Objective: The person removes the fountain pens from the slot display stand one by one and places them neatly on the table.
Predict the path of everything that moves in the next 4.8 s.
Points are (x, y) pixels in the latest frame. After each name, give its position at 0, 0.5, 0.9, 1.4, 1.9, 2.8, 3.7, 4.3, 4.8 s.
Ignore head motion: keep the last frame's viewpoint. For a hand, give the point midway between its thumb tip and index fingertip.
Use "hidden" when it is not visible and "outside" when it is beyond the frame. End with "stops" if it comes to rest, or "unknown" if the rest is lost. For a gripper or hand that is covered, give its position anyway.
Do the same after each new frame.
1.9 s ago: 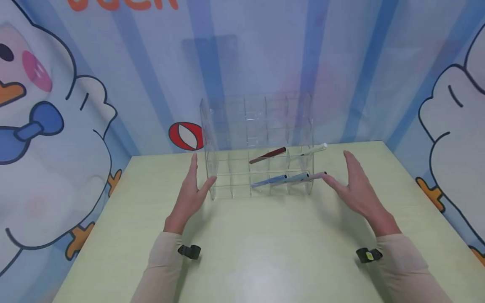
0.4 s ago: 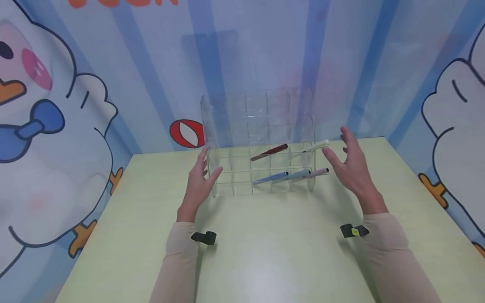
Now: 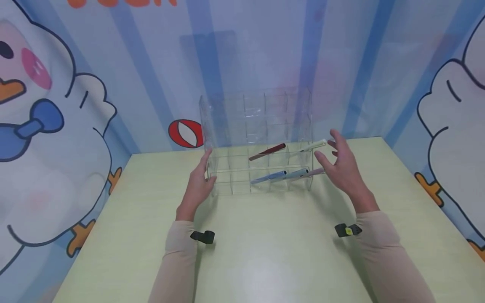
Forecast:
white fountain pen: (308, 148) (308, 148) (308, 148) (307, 149) (307, 148) (309, 146) (319, 135) (322, 133) (318, 135)
right hand: (317, 141) (314, 142) (312, 140) (310, 141) (309, 141) (311, 141) (325, 133) stops

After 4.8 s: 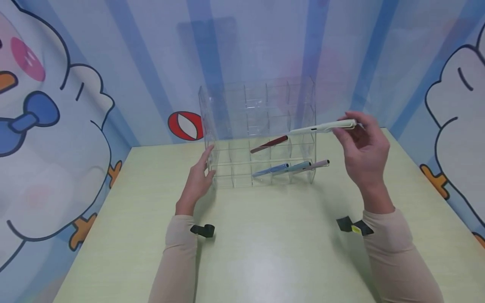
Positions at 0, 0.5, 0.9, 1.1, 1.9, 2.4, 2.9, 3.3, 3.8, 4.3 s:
white fountain pen: (322, 128) (317, 135) (310, 144) (303, 147) (287, 164) (279, 174) (272, 185) (271, 198) (266, 206) (261, 213)
right hand: (332, 125) (332, 127) (323, 134) (317, 137) (295, 146) (283, 154) (274, 161) (269, 170) (263, 178) (257, 184)

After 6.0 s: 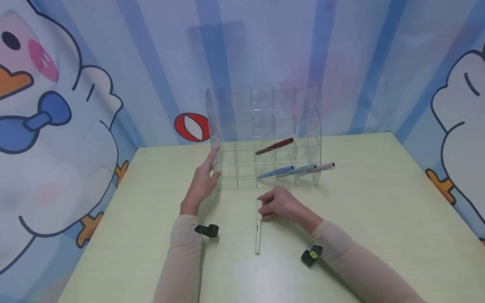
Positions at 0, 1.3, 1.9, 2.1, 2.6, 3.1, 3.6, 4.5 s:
white fountain pen: (258, 226) (261, 234) (261, 237) (258, 234) stops
right hand: (257, 202) (257, 212) (255, 223) (253, 220) (252, 217) (253, 206) (260, 187) (283, 145)

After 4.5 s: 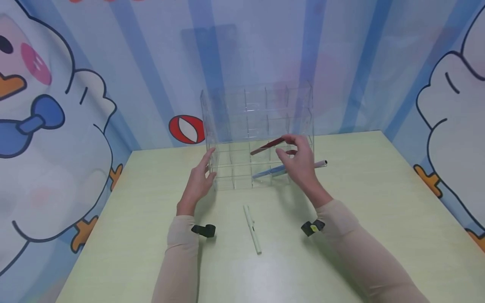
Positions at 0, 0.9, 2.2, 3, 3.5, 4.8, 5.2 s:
dark red fountain pen: (269, 146) (269, 143) (269, 143) (272, 142) (280, 135) (299, 143) (297, 162)
right hand: (277, 144) (276, 137) (274, 135) (273, 138) (282, 131) (304, 127) (295, 141)

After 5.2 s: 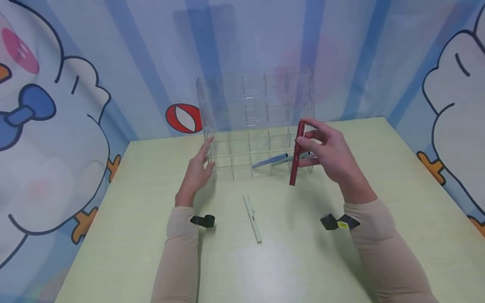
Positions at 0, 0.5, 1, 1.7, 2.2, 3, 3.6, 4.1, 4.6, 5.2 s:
dark red fountain pen: (297, 152) (294, 178) (292, 188) (283, 204) (278, 209) (271, 217) (265, 219) (261, 220) stops
right hand: (295, 131) (284, 158) (281, 168) (272, 187) (270, 191) (263, 199) (258, 202) (255, 200) stops

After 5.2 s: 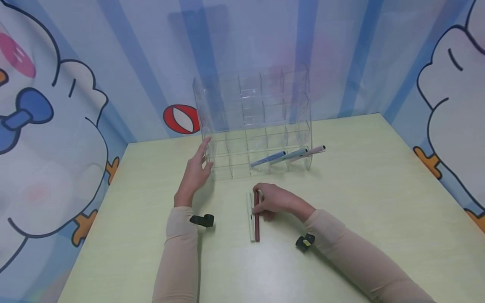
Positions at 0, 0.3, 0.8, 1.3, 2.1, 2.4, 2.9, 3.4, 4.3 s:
right hand: (251, 197) (253, 197) (254, 197) (255, 196) (256, 190) (261, 177) (275, 161) (287, 142) (310, 138)

